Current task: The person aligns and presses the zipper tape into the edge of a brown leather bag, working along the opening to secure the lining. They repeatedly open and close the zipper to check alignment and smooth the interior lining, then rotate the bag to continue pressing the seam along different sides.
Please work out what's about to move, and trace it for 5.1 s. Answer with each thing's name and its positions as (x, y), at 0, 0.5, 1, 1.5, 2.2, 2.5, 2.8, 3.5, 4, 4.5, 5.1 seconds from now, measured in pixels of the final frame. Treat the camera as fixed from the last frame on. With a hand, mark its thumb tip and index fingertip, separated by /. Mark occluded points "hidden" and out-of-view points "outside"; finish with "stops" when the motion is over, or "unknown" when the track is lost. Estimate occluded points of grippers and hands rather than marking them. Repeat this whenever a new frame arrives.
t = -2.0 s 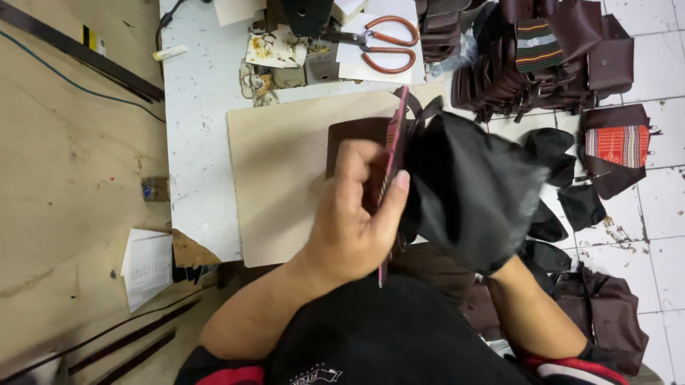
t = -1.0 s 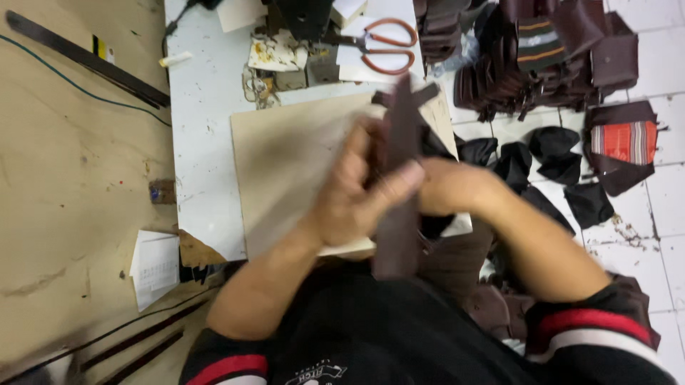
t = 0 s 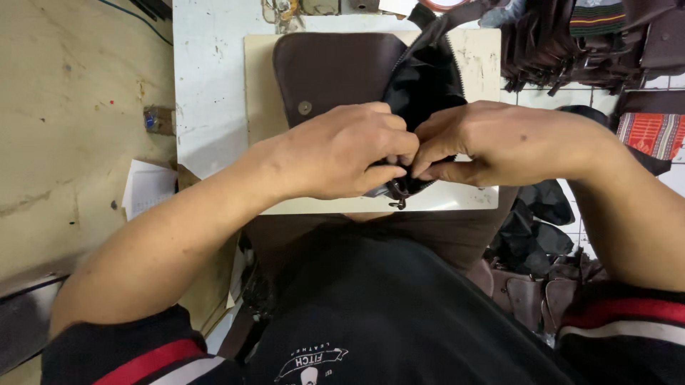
brown leather bag with pink striped flap: (380, 102) (380, 105) (383, 109) (387, 106) (402, 108) (405, 107) stops
black fabric lining: (423, 94) (412, 104) (415, 103) (418, 104) (432, 103) (440, 102) (440, 102) (443, 102) (438, 99) (441, 100) (433, 98)
left hand: (398, 178)/(398, 170) (393, 189)/(391, 170) (402, 197)/(401, 181) (405, 193)/(400, 181) (412, 195)/(404, 175) (419, 197)/(412, 174) (419, 196)/(400, 178) (420, 189)/(410, 173) (418, 188)/(409, 177) (421, 192)/(402, 180) (413, 185)/(403, 178)
right hand: (431, 183)/(418, 186) (429, 176)/(403, 165) (420, 175)/(412, 167) (415, 193)/(411, 181) (425, 190)/(423, 173) (431, 177)/(420, 165) (433, 173)/(431, 174) (443, 177)/(430, 176) (441, 177)/(420, 185) (443, 180)/(424, 188) (441, 169)/(418, 171)

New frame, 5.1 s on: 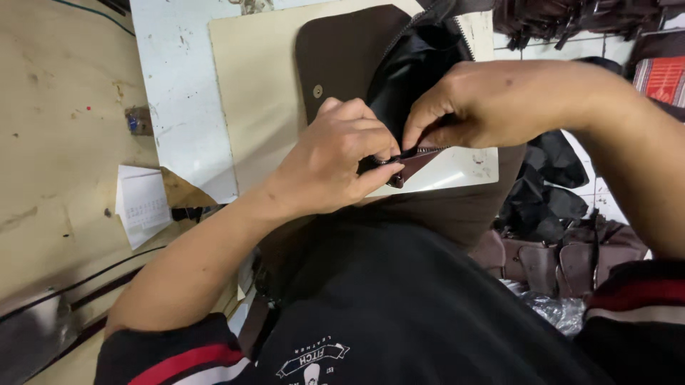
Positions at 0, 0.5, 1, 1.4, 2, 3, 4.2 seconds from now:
brown leather bag with pink striped flap: (383, 79) (376, 81) (376, 84) (376, 84) (376, 85) (394, 85) (408, 79)
black fabric lining: (412, 68) (407, 72) (410, 75) (411, 78) (411, 78) (424, 76) (438, 75)
right hand: (427, 148)/(404, 152) (417, 150)/(394, 151) (419, 158)/(397, 160) (422, 162)/(397, 163) (421, 160)/(396, 169) (427, 172)/(408, 161) (424, 184)/(421, 150)

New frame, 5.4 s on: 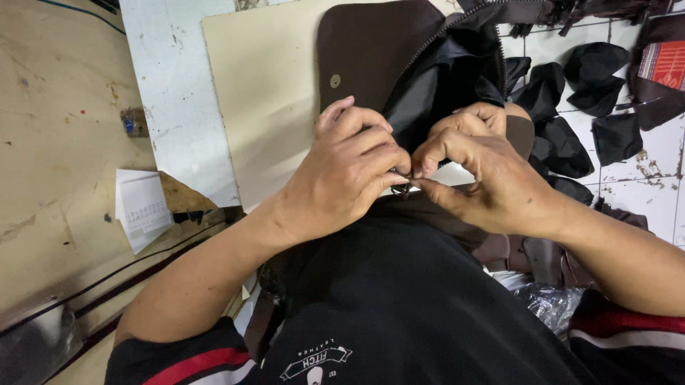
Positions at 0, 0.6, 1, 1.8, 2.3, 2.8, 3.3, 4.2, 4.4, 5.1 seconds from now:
brown leather bag with pink striped flap: (410, 86) (409, 85) (407, 86) (400, 90) (398, 87) (391, 86) (391, 85) (394, 80) stops
black fabric lining: (445, 86) (446, 84) (443, 85) (431, 79) (423, 72) (416, 78) (415, 77) (420, 66) (420, 61) (429, 56)
left hand: (403, 175)/(404, 171) (402, 174)/(402, 174) (403, 174)/(405, 170) (412, 179)/(400, 173) (405, 181)/(393, 163) (408, 179)/(401, 157) (406, 176)/(398, 161) (397, 164)/(390, 160) (401, 165)/(396, 156) (414, 164)/(408, 153)
right hand: (419, 185)/(425, 175) (418, 191)/(425, 176) (419, 187)/(431, 179) (434, 165)/(415, 144) (422, 163)/(413, 165) (433, 165)/(424, 172) (429, 164)/(416, 179) (434, 153)/(406, 158) (437, 148)/(410, 153) (431, 165)/(427, 162)

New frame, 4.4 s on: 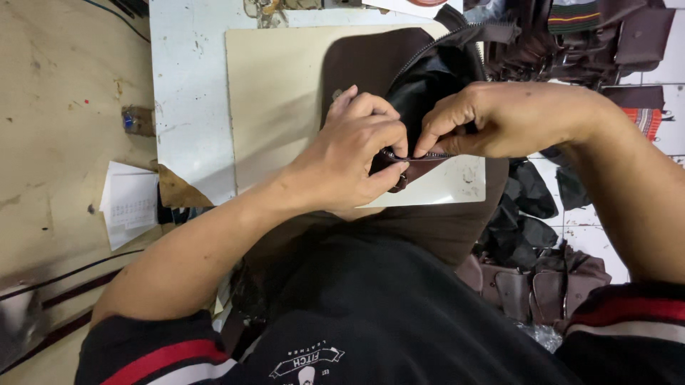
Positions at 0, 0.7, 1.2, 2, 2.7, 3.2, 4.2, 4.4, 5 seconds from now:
brown leather bag with pink striped flap: (405, 94) (405, 94) (415, 92) (432, 89) (413, 123) (399, 139) (332, 130) (343, 145) (348, 139)
black fabric lining: (426, 81) (435, 77) (455, 78) (472, 83) (440, 96) (433, 108) (386, 96) (373, 118) (383, 111)
left hand: (402, 169)/(398, 161) (414, 168)/(410, 159) (422, 161)/(413, 144) (440, 160)/(428, 150) (423, 170)/(411, 153) (429, 179)/(416, 167) (393, 156)/(387, 180) (396, 179)/(374, 173) (400, 173)/(380, 170)
right hand: (435, 156)/(411, 160) (430, 168)/(426, 166) (447, 165)/(437, 155) (450, 169)/(446, 156) (454, 167)/(450, 161) (455, 180)/(459, 174) (442, 175)/(432, 162) (417, 185)/(408, 164) (419, 179)/(414, 162)

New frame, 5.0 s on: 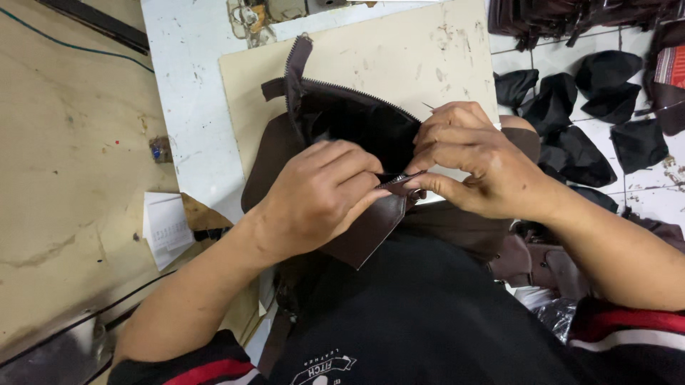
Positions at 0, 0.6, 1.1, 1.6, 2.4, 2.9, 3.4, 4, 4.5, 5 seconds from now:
brown leather bag with pink striped flap: (332, 160) (334, 161) (330, 158) (330, 153) (343, 148) (349, 143) (347, 150) (344, 153) (344, 155) (349, 159)
black fabric lining: (364, 126) (372, 122) (370, 121) (374, 121) (380, 116) (387, 113) (383, 121) (379, 121) (377, 111) (382, 120)
left hand: (390, 188)/(369, 188) (396, 184)/(381, 182) (395, 182)/(385, 178) (397, 177)/(382, 181) (399, 167)/(391, 171) (408, 170)/(395, 174) (408, 174)/(394, 180) (406, 176)/(395, 181) (400, 168)/(386, 179) (401, 175)/(396, 180)
right hand: (410, 192)/(404, 174) (419, 185)/(414, 172) (412, 192)/(406, 180) (413, 190)/(409, 173) (434, 186)/(423, 166) (431, 181)/(428, 169) (430, 186)/(431, 176) (429, 185)/(430, 176) (422, 175)/(425, 166) (437, 180)/(435, 170)

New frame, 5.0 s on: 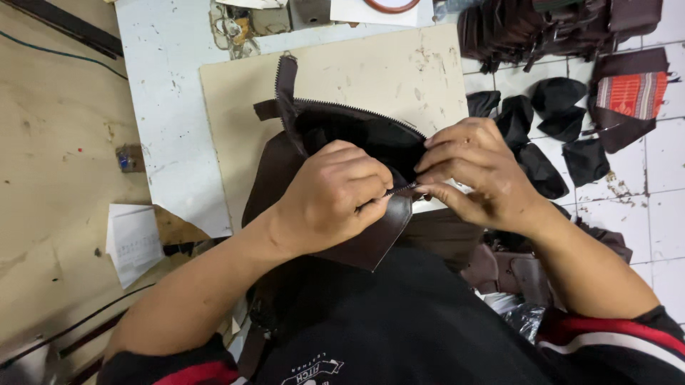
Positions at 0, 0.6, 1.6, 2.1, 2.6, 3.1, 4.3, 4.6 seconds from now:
brown leather bag with pink striped flap: (337, 171) (333, 172) (332, 150) (335, 133) (328, 158) (331, 150) (280, 153) (285, 139)
black fabric lining: (369, 135) (360, 164) (357, 131) (362, 116) (360, 143) (361, 135) (304, 158) (307, 138)
left hand: (388, 187)/(383, 193) (380, 202)/(371, 214) (383, 172)/(379, 185) (386, 167)/(377, 173) (387, 181)/(384, 190) (391, 176)/(388, 183) (297, 226)/(310, 202) (306, 212)/(306, 202)
right hand: (421, 193)/(419, 183) (420, 197)/(421, 196) (414, 177)/(411, 172) (417, 169)/(416, 169) (426, 179)/(424, 177) (418, 178)/(419, 167) (354, 182)/(328, 160) (349, 191)/(343, 165)

